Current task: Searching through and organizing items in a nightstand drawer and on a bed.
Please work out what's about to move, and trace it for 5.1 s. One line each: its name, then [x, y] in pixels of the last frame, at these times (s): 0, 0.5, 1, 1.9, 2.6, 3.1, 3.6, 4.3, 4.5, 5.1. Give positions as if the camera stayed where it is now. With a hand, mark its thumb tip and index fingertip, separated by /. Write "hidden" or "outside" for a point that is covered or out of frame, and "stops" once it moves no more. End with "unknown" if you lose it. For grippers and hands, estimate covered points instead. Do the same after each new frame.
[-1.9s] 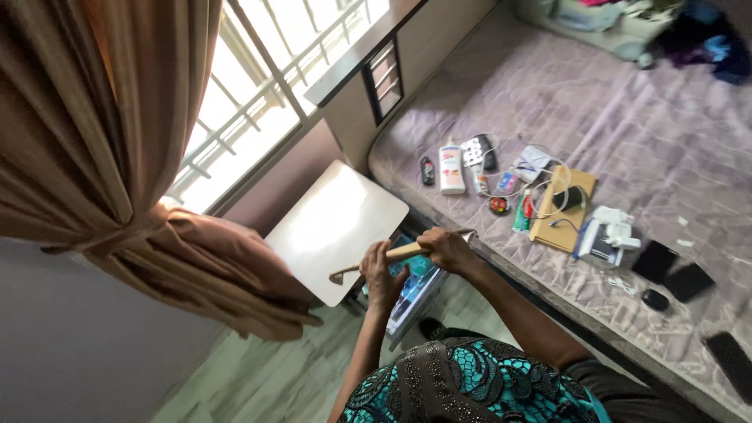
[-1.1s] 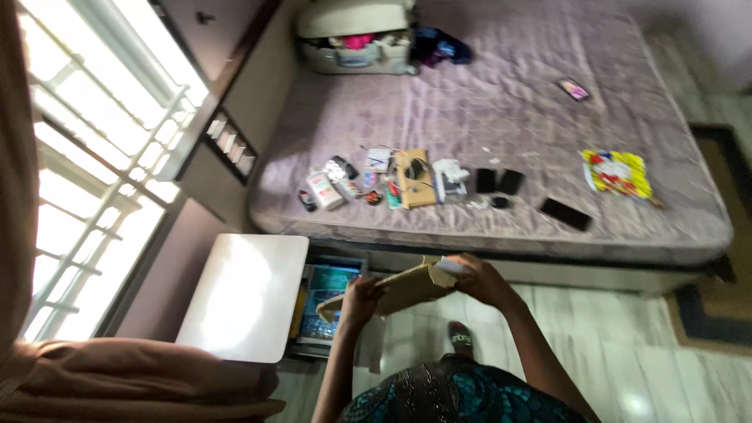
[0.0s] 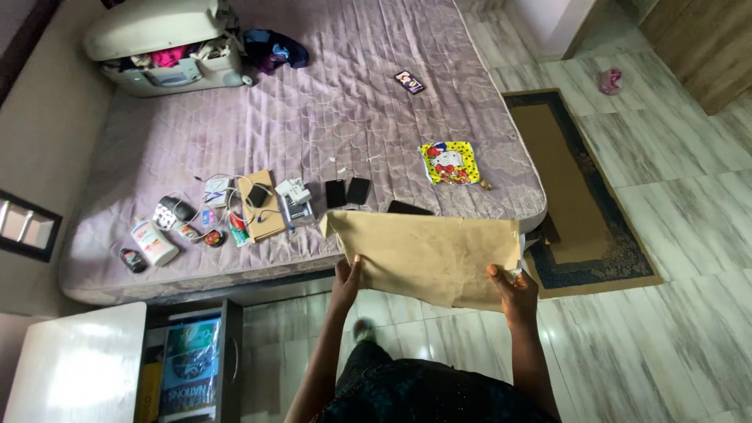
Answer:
large brown envelope: [428, 258] [448, 239] [417, 209] [417, 166] [436, 184] [441, 159] [458, 150] [442, 162] [436, 161] [467, 168]
left hand: [355, 260]/[351, 259] [367, 208]/[371, 210] [331, 163]/[339, 169] [361, 123]/[367, 132] [441, 118]/[434, 120] [429, 97]/[422, 104] [444, 103]/[436, 106] [405, 95]/[412, 101] [403, 91]/[410, 98] [451, 89]/[453, 100]
right hand: [491, 271]/[493, 268] [490, 223]/[492, 221] [471, 176]/[468, 178] [474, 106]/[471, 106] [450, 119]/[448, 121] [466, 104]/[466, 115] [472, 101]/[470, 106] [496, 124]/[501, 137] [494, 122]/[497, 135] [501, 133]/[495, 142]

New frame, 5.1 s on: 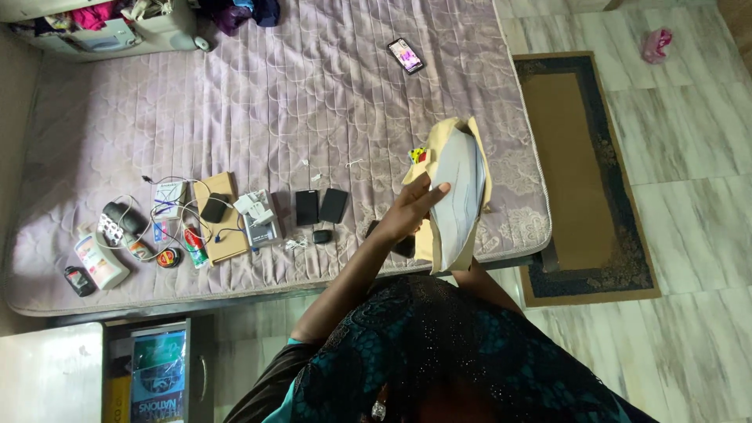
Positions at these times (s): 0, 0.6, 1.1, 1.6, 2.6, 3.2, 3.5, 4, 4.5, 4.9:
large brown envelope: [451, 194] [411, 225] [367, 184] [387, 218] [405, 212] stops
left hand: [444, 186]/[445, 190] [357, 222]/[352, 211] [356, 206]/[339, 195] [391, 221]/[376, 211] [377, 258]/[375, 256] outside/[266, 422] outside outside outside outside
right hand: [495, 188]/[487, 192] [478, 209]/[472, 210] [446, 223]/[440, 227] [427, 212]/[418, 213] [433, 216]/[431, 213] [348, 325]/[342, 323] [282, 394]/[276, 393] outside outside outside

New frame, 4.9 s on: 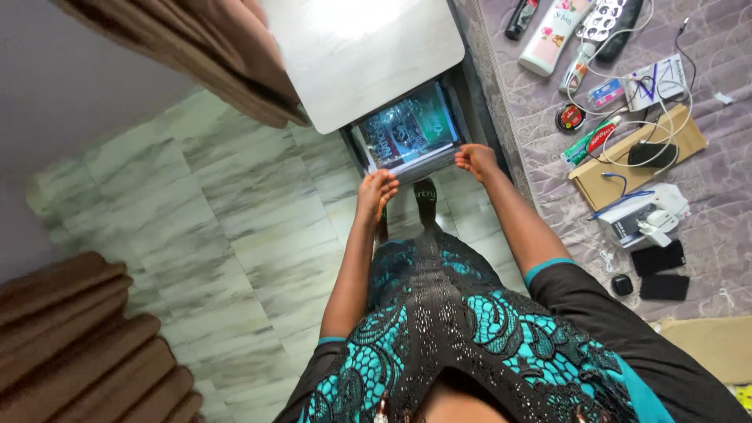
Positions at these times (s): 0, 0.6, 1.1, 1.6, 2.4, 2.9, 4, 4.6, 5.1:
stack of glossy magazines: [408, 129] [408, 129] [408, 145] [409, 142] [409, 128] [561, 73] [538, 323] [750, 287] outside
white printed sheets: hidden hidden hidden hidden hidden [692, 114] outside outside outside
left hand: [383, 172]/[385, 170] [367, 146]/[369, 145] [364, 151]/[367, 151] [373, 152]/[376, 152] [389, 160]/[392, 159] [440, 151]/[462, 155] [651, 395]/[651, 358] outside/[714, 395] outside
right hand: [463, 148]/[460, 146] [445, 139]/[452, 129] [429, 142]/[464, 124] [437, 140]/[457, 132] [416, 149]/[420, 137] [558, 223]/[573, 202] outside outside outside

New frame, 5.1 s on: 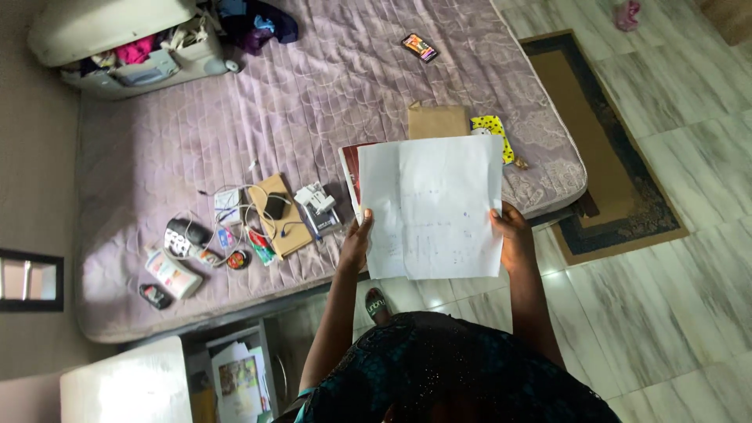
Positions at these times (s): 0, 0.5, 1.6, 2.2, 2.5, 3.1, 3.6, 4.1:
stack of glossy magazines: [351, 174] [308, 158] [307, 190] [391, 129] [374, 133] [307, 201] [308, 208] [307, 193]
white printed sheets: [431, 208] [466, 148] [546, 96] [516, 44] [488, 92] [491, 122] [471, 128] [490, 126]
creased handwritten sheet: hidden [359, 172] [357, 177] [411, 138] [401, 134] [366, 209] [365, 204] [364, 202]
left hand: [367, 214]/[373, 208] [327, 183]/[335, 180] [343, 200]/[337, 202] [410, 188]/[400, 188] [405, 176]/[397, 180] [347, 216]/[346, 221] [346, 215]/[342, 217] [344, 211]/[343, 212]
right hand: [493, 213]/[492, 201] [505, 177]/[517, 170] [563, 125]/[569, 122] [468, 178]/[467, 179] [480, 171]/[479, 169] [507, 141]/[511, 139] [464, 194]/[466, 193] [455, 250]/[442, 242]

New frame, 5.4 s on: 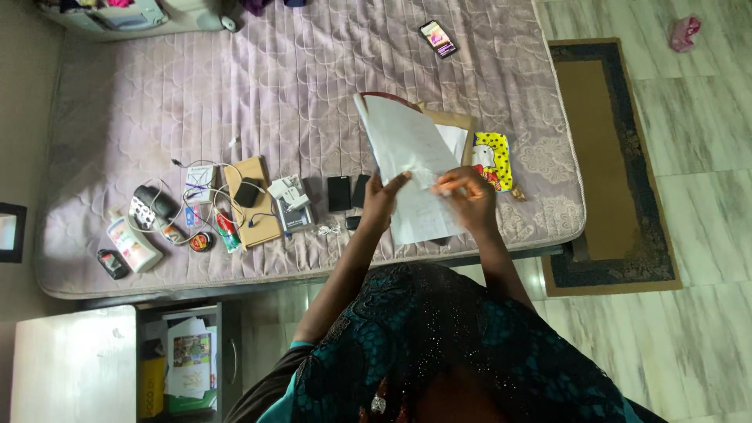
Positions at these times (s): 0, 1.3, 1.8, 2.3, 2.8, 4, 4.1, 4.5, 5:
stack of glossy magazines: [376, 99] [401, 102] [364, 108] [267, 127] [242, 160] [328, 102] [339, 101] [360, 107] [330, 103]
creased handwritten sheet: [411, 159] [442, 153] [409, 165] [327, 179] [303, 209] [384, 160] [393, 158] [414, 163] [383, 162]
small white paper slip: [423, 177] [513, 152] [504, 151] [440, 143] hidden hidden hidden hidden hidden
left hand: [407, 176]/[402, 165] [442, 176]/[428, 165] [405, 179]/[395, 175] [317, 189]/[309, 180] [290, 217]/[288, 207] [373, 166]/[363, 157] [384, 165]/[372, 157] [405, 168]/[392, 160] [373, 165]/[366, 160]
right hand: [440, 187]/[449, 186] [478, 174]/[474, 162] [501, 156]/[495, 147] [449, 153]/[444, 148] [420, 168]/[416, 159] [516, 104]/[492, 116] [516, 105]/[493, 114] [492, 137]/[495, 107] [508, 113]/[481, 131]

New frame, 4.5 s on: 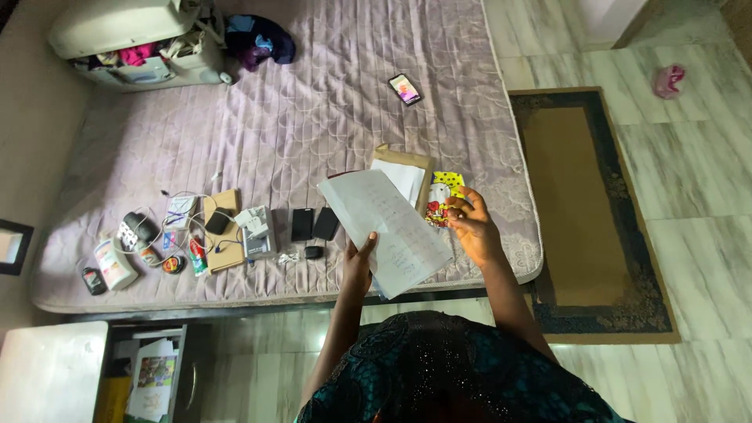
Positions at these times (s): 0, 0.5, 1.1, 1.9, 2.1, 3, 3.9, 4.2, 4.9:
stack of glossy magazines: [337, 175] [312, 168] [312, 140] hidden hidden [333, 195] [302, 178] [312, 223] [322, 196]
creased handwritten sheet: [384, 230] [357, 225] [346, 205] [378, 209] [387, 208] [395, 203] [347, 219] [411, 206] [407, 226]
small white paper slip: hidden hidden hidden [535, 208] [555, 225] [600, 290] stops
left hand: [373, 236]/[366, 224] [344, 230]/[343, 221] [329, 209]/[331, 194] [366, 212]/[367, 200] [376, 211]/[377, 199] [347, 229]/[350, 220] [309, 230]/[311, 217] [300, 232]/[298, 221] [326, 222]/[327, 214]
right hand: [455, 218]/[463, 188] [471, 197]/[446, 209] [417, 213]/[415, 205] [525, 223]/[505, 215] [495, 222]/[489, 213] [434, 216]/[436, 203] [366, 261]/[351, 258] [425, 230]/[430, 224] [430, 195]/[431, 182]

